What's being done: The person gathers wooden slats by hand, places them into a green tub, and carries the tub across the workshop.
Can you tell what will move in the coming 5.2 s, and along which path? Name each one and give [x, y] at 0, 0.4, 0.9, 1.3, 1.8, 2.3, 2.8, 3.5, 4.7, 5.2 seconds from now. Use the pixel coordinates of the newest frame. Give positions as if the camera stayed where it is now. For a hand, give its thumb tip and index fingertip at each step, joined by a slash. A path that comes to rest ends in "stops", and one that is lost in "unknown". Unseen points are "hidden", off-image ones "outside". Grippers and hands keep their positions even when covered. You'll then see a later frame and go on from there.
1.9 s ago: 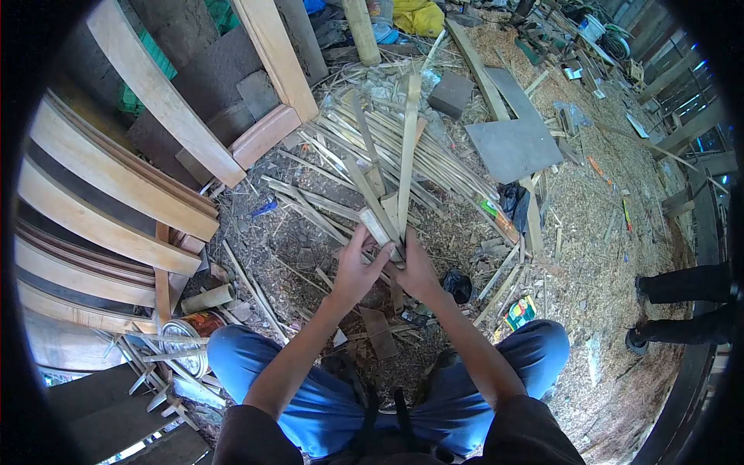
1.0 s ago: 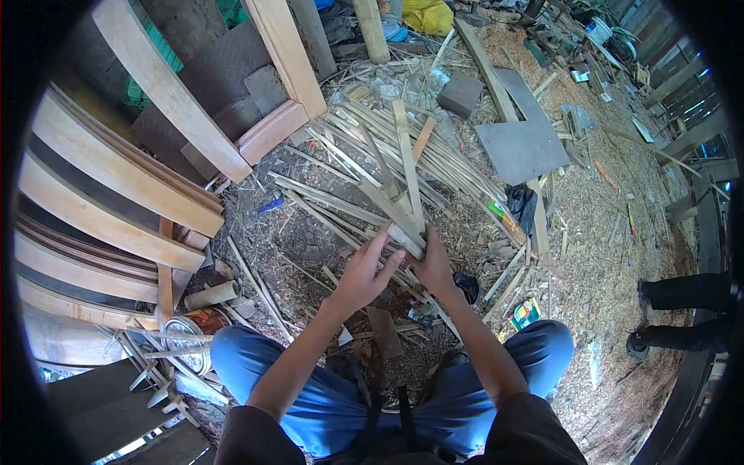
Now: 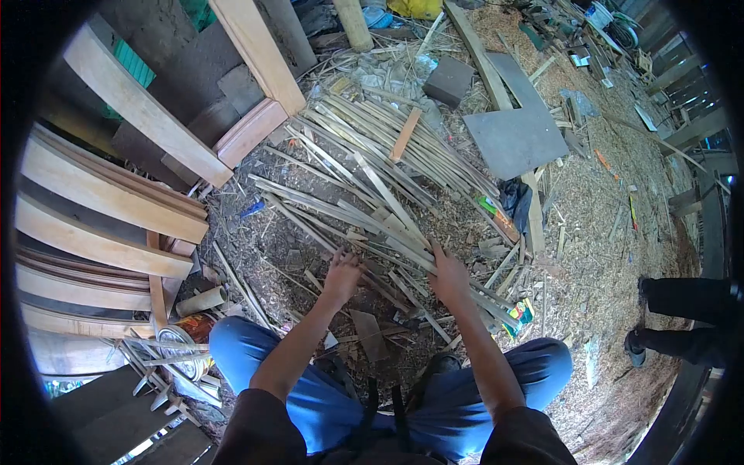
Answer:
bundle of thin wooden slats: [418, 248] [419, 236] [437, 220] [409, 219] [391, 241] [377, 248] [355, 262] [368, 274] [434, 237] [436, 238]
long dark wooden slat: [339, 255] [359, 266] [334, 311] [317, 346] [336, 342] hidden hidden hidden hidden hidden
left hand: [353, 283]/[366, 264] [357, 283]/[366, 273] [367, 265]/[366, 251] [385, 260]/[385, 245] [373, 275]/[384, 253] [361, 281]/[365, 257] [343, 286]/[357, 243] [346, 278]/[353, 262] [348, 267]/[360, 255] [366, 251]/[375, 235]
right hand: [431, 275]/[434, 238] [427, 269]/[437, 229] [431, 240]/[457, 206] [391, 237]/[415, 210] [370, 262]/[394, 221] [361, 278]/[380, 221] [374, 276]/[361, 244] [393, 288]/[375, 249] [438, 265]/[450, 234] [446, 270]/[455, 238]

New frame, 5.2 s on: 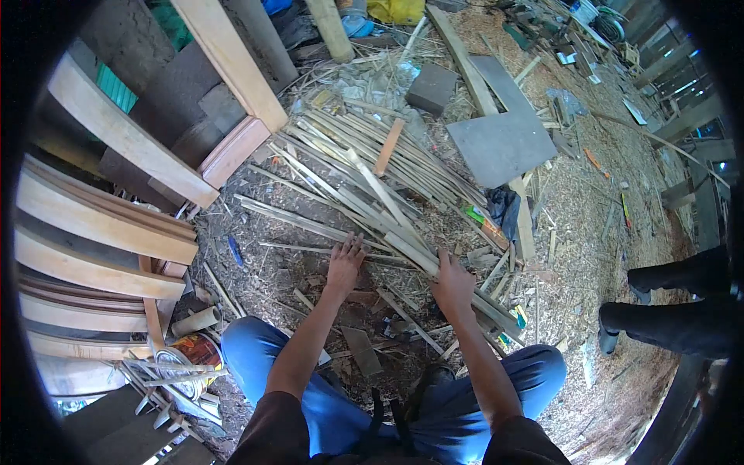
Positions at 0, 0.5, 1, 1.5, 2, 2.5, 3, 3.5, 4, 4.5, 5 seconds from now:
bundle of thin wooden slats: [422, 253] [419, 258] [430, 237] hidden hidden hidden hidden hidden hidden hidden hidden
long pale wooden slats: [314, 227] [334, 248] [316, 262] hidden hidden hidden hidden hidden hidden hidden hidden
left hand: [354, 268]/[362, 251] [362, 283]/[365, 261] [345, 255]/[357, 233] unknown
right hand: [434, 284]/[441, 252] [427, 286]/[436, 256] [432, 258]/[447, 206] unknown

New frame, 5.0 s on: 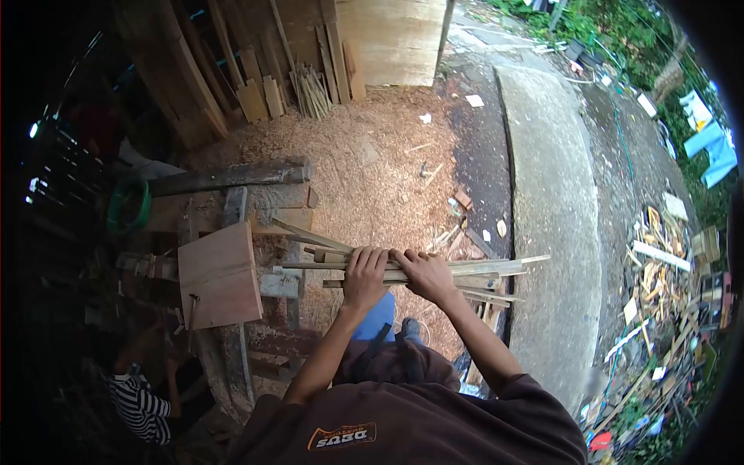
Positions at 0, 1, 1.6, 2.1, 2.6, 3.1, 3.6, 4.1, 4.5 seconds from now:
bundle of thin wooden slats: [398, 270] [323, 59] [301, 27] [296, 32] [316, 73] [313, 81] stops
left hand: [387, 274]/[386, 253] [313, 67]/[314, 53] [277, 47]/[273, 41] [288, 50]/[286, 47] [311, 91]/[309, 88] [315, 89]/[311, 87] [316, 90]/[312, 87] [318, 92]/[316, 88] [312, 94]/[306, 88]
right hand: [409, 273]/[394, 251] [329, 62]/[319, 52] [304, 35]/[305, 23] [298, 39]/[300, 28] [316, 81]/[321, 72] [320, 91]/[320, 81] [323, 91]/[323, 85] [321, 92]/[326, 83] [320, 97]/[326, 84]

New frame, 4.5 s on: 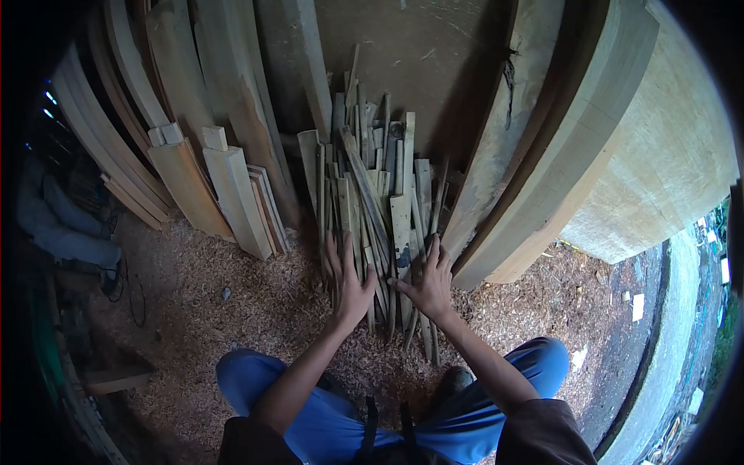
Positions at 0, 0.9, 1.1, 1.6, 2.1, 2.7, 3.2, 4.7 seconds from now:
bundle of thin wooden slats: [393, 227] [393, 228] [392, 228] [390, 230] [390, 228] [387, 227] [376, 222] [374, 206]
left hand: [371, 267]/[356, 236] [372, 261]/[362, 260] [374, 249]/[362, 246] [374, 264]/[355, 228] [376, 268]/[353, 226] [371, 265]/[339, 229] [376, 264]/[345, 229] [366, 243]/[341, 214]
right hand: [396, 281]/[438, 236] [415, 273]/[423, 253] [416, 276]/[421, 251] [413, 267]/[417, 227] [410, 270]/[415, 237] [379, 273]/[422, 229] [377, 268]/[413, 224] [381, 234]/[420, 189]

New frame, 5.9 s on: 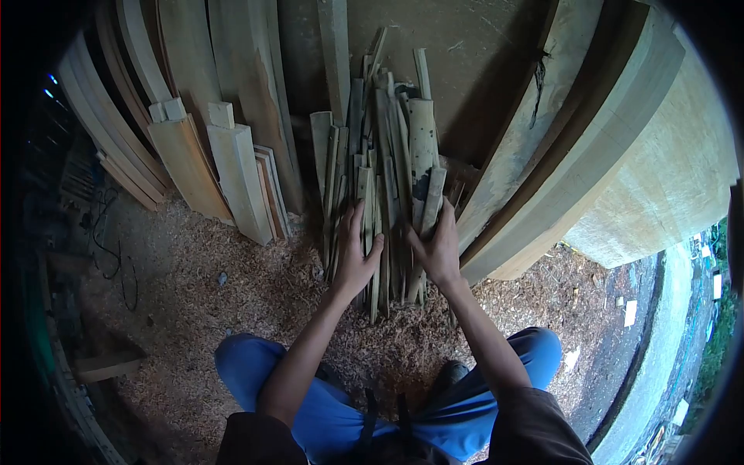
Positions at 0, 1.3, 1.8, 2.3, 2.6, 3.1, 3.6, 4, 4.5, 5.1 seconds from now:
narrow wooden stick: [330, 186] [360, 208] [333, 181] [343, 201] [347, 204] [346, 193] stops
short wide flat slat: [321, 157] [321, 157] [321, 157] [321, 157] [321, 157] [321, 157] [329, 175] [309, 175] [405, 219] [403, 251]
left hand: [381, 236]/[361, 202] [353, 233]/[347, 217] [328, 212]/[320, 197] [347, 229]/[339, 215] [346, 234]/[339, 226] [359, 234]/[321, 201] [328, 217]/[323, 207] [304, 215]/[302, 203] [384, 253]/[380, 243] [365, 240]/[352, 218]
right hand: [409, 230]/[438, 196] [403, 234]/[423, 205] [403, 236]/[423, 206] [401, 237]/[423, 206] [401, 237]/[422, 205] [385, 248]/[427, 202] [386, 250]/[428, 201] [385, 253]/[428, 205] [410, 243]/[422, 213] [409, 253]/[415, 246]

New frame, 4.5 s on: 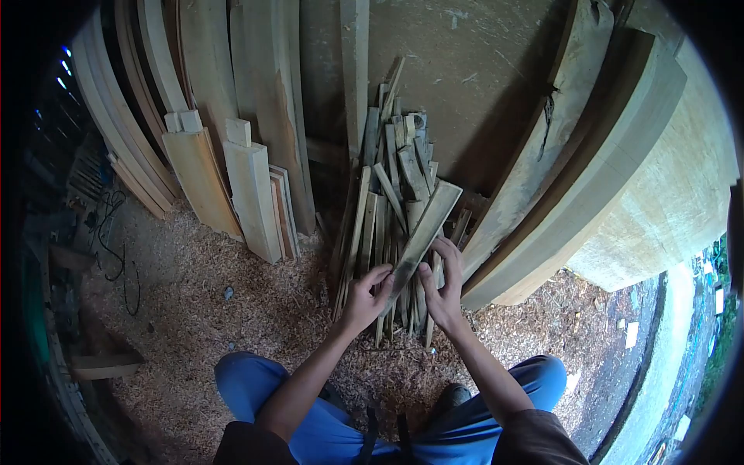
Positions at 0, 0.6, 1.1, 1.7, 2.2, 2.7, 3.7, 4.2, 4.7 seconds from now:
short wide flat slat: [416, 246] [412, 277] [404, 283] [413, 288] [421, 289] [419, 287] stops
left hand: [393, 278]/[390, 268] [375, 265]/[364, 242] [385, 275]/[375, 258] [394, 280]/[375, 259] [389, 266]/[373, 262] [387, 240]/[371, 234] [380, 285]/[386, 254] [388, 267]/[383, 262] [387, 248]/[382, 243]
right hand: [419, 269]/[432, 240] [418, 279]/[423, 271] [411, 275]/[430, 241] stops

